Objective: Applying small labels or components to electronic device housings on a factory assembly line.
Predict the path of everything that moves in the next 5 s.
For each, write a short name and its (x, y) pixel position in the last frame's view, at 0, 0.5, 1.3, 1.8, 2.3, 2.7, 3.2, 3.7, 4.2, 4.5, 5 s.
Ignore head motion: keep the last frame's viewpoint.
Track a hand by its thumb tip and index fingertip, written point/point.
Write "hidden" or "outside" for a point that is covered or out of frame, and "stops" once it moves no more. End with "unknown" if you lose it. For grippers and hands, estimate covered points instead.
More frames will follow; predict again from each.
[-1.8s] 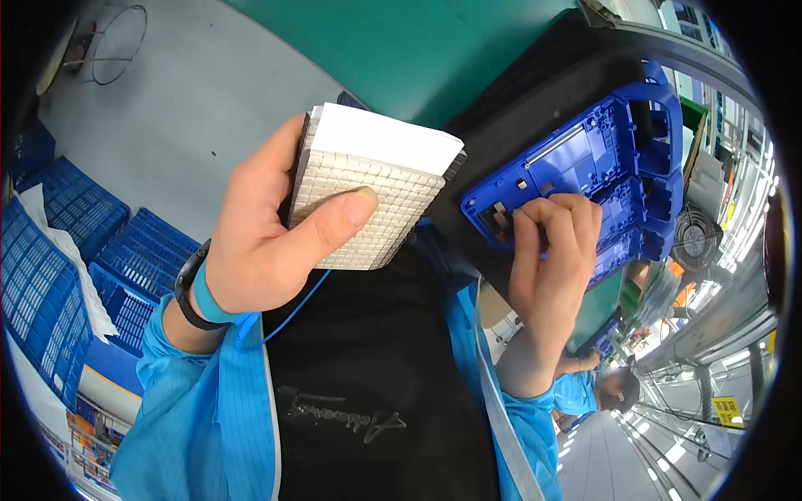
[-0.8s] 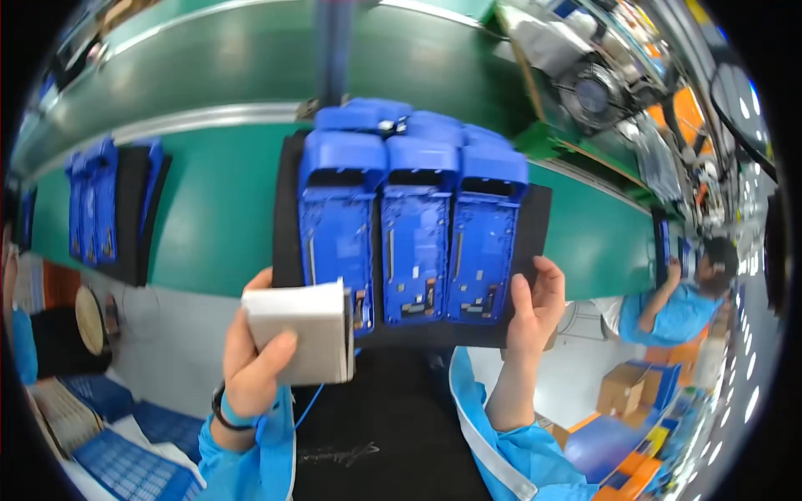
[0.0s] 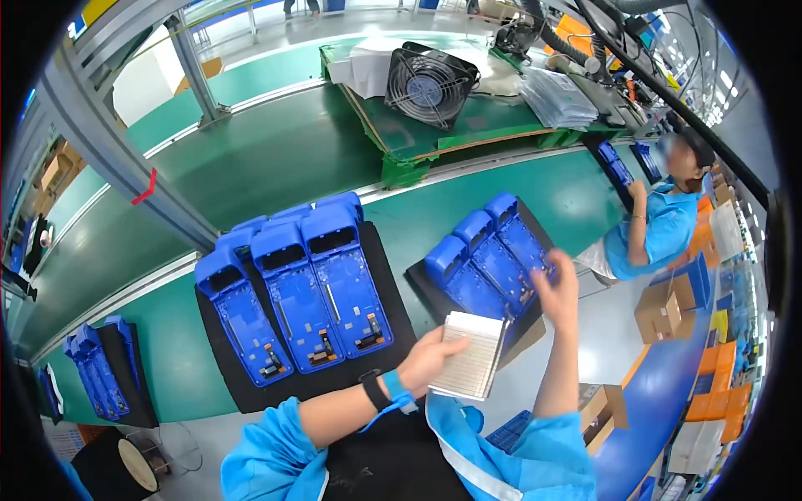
stack of silver adhesive pad sheets: (469, 356) (441, 359) (322, 361) (284, 360) (263, 372) (265, 373) (265, 373) (267, 374) (270, 374) (293, 375) (298, 378)
black foam tray with three blue housings: (489, 269) (528, 231) (519, 224) stops
left hand: (467, 339)/(476, 330) (437, 352)/(442, 327) (320, 367)/(315, 346) (279, 362)/(273, 343) (257, 375)/(251, 354) stops
right hand: (531, 280)/(546, 262) (557, 307)/(561, 290) (357, 342)/(349, 336) (371, 352)/(363, 348) (376, 314)/(370, 313) (376, 315)/(371, 313) (382, 315)/(376, 314) (393, 319)/(387, 318) (396, 319)/(387, 316) (372, 329)/(362, 326) (331, 365)/(319, 359)

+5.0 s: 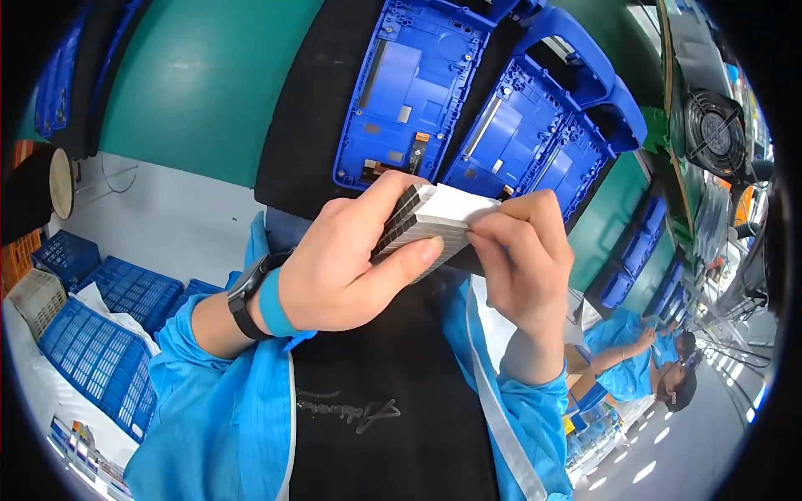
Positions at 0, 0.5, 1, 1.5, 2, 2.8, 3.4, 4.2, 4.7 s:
stack of silver adhesive pad sheets: (432, 228) (330, 176) (318, 178) (320, 180) (334, 184) (390, 212) (369, 220) (220, 165) (219, 167)
left hand: (435, 247)/(432, 199) (328, 175)/(325, 129) (311, 180)/(313, 131) (313, 184)/(314, 135) (331, 190)/(330, 143) (391, 223)/(389, 176) (376, 218)/(376, 179) (197, 164)/(203, 126) unknown
right hand: (470, 232)/(481, 225) (508, 193)/(508, 193) (493, 174)/(493, 172) (493, 178)/(499, 176) (501, 202)/(502, 199) (452, 214)/(464, 203) (431, 211)/(427, 208) (408, 123)/(409, 120) (400, 121)/(398, 118)

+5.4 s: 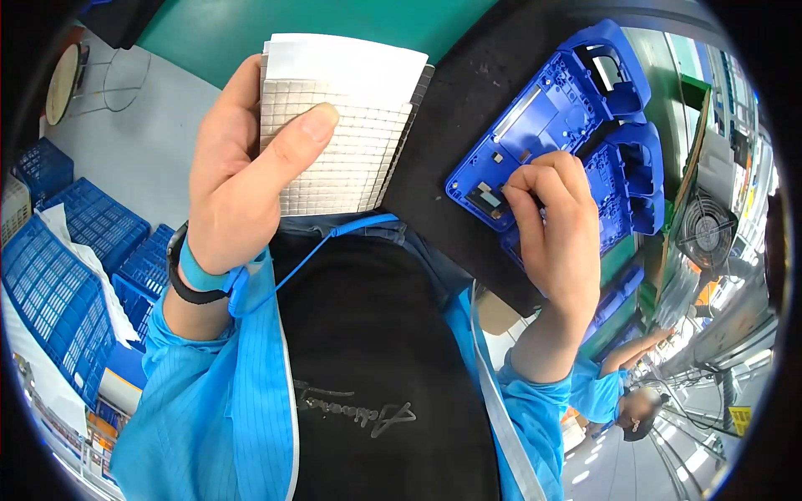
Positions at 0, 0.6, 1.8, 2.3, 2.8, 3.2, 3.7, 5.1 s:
stack of silver adhesive pad sheets: (340, 125) (350, 128) (421, 180) (326, 138) (467, 137) (446, 145) (412, 113) (414, 224)
black foam tray with three blue housings: (545, 175) (545, 175) (545, 175) (545, 175) (554, 184) (563, 200) (583, 188) (616, 142)
left hand: (322, 115)/(326, 62) (333, 119)/(335, 62) (417, 147)/(419, 129) (287, 94)/(323, 70) (478, 85)/(490, 84) (459, 69)/(464, 55) (434, 46)/(465, 55) (440, 223)/(447, 227)
right hand: (517, 188)/(520, 186) (517, 192)/(522, 185) (500, 206)/(508, 208) (602, 196)/(603, 196) (587, 285)/(584, 272) (594, 276)/(586, 272) (602, 280)/(594, 277) (657, 258)/(651, 252)

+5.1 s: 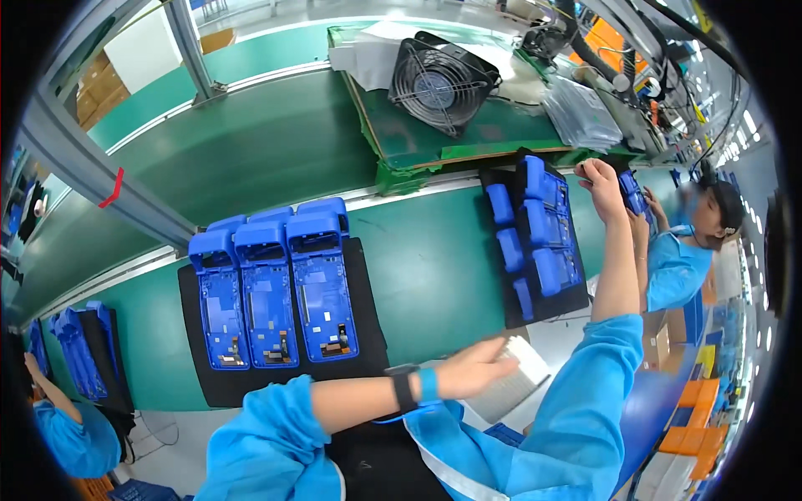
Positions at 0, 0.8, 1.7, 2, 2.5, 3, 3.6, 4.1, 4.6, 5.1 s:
stack of silver adhesive pad sheets: (506, 378) (321, 384) (341, 411) (348, 410) (352, 407) (351, 406) (298, 394) (259, 391) stops
small silver adhesive pad: hidden (442, 294) (334, 334) (334, 338) (337, 334) (339, 334) (364, 317) (351, 322) stops
left hand: (516, 360)/(517, 352) (300, 381)/(312, 353) (328, 430)/(333, 397) (337, 428)/(333, 403) (343, 425)/(334, 399) (337, 424)/(336, 397) (283, 405)/(289, 373) (240, 393)/(249, 363) stops
right hand: (583, 160)/(577, 165) (455, 294)/(450, 293) (333, 335)/(335, 333) (331, 342)/(335, 336) (333, 336)/(338, 332) (334, 336)/(338, 331) (369, 313)/(366, 312) (356, 317)/(351, 314) (356, 315)/(350, 314) (363, 312)/(362, 309)

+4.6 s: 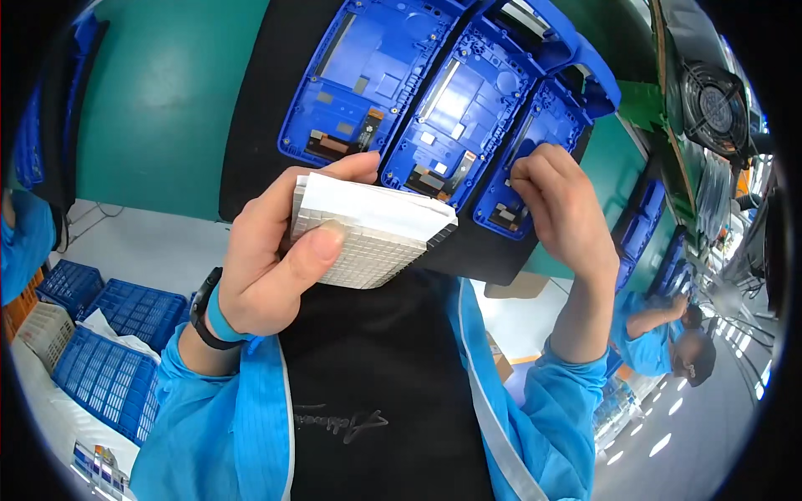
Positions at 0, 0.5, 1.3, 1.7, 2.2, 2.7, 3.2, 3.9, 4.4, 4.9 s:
stack of silver adhesive pad sheets: (370, 232) (364, 235) (371, 231) (383, 234) (405, 244) (403, 249) (358, 218) (290, 202) (291, 203) (304, 214)
left hand: (337, 236)/(356, 163) (332, 241)/(353, 170) (337, 239)/(360, 180) (353, 237)/(374, 190) (400, 238)/(403, 206) (409, 250)/(399, 226) (339, 192)/(346, 181) (269, 197)/(274, 147) (267, 196)/(279, 150) (284, 216)/(293, 148)
right hand: (522, 182)/(523, 178) (534, 187)/(537, 184) (526, 203)/(528, 200) (531, 205)/(535, 197) (470, 235)/(478, 227) (430, 236)/(434, 231) (453, 219)/(454, 223) (455, 138)/(456, 132) (466, 146)/(475, 146) (465, 168)/(468, 166)

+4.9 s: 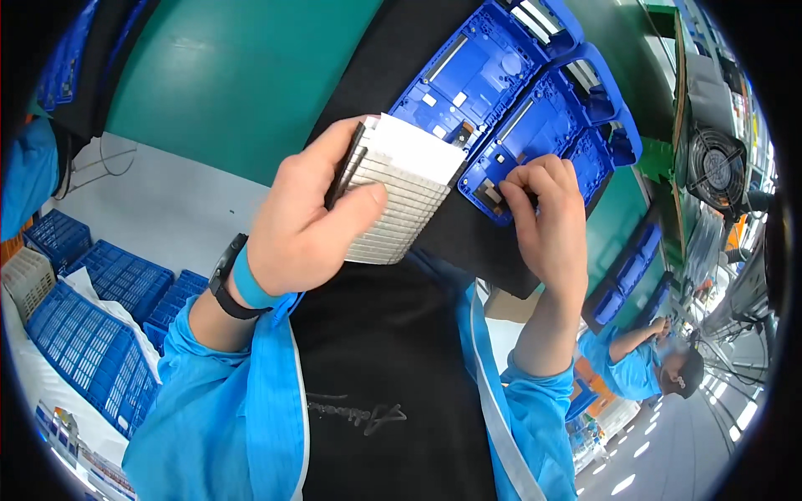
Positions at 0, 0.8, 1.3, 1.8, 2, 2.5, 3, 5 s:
stack of silver adhesive pad sheets: (395, 189) (435, 231) (394, 211) (367, 187) (365, 188) (365, 189) (324, 168) (500, 343)
black foam tray with three blue housings: (511, 135) (511, 135) (511, 135) (511, 135) (511, 135) (511, 135) (511, 135) (564, 208)
left hand: (379, 186)/(394, 129) (424, 235)/(439, 162) (391, 203)/(405, 149) (352, 189)/(357, 131) (353, 190)/(358, 132) (354, 194)/(359, 135) (305, 164)/(310, 108) (512, 331)/(522, 326)
right hand: (514, 185)/(517, 185) (460, 207)/(467, 197) (497, 173)/(497, 175) (454, 100)/(456, 99) (454, 97)/(459, 97) (457, 100)/(466, 100) (463, 129)/(467, 129) (555, 302)/(548, 285)

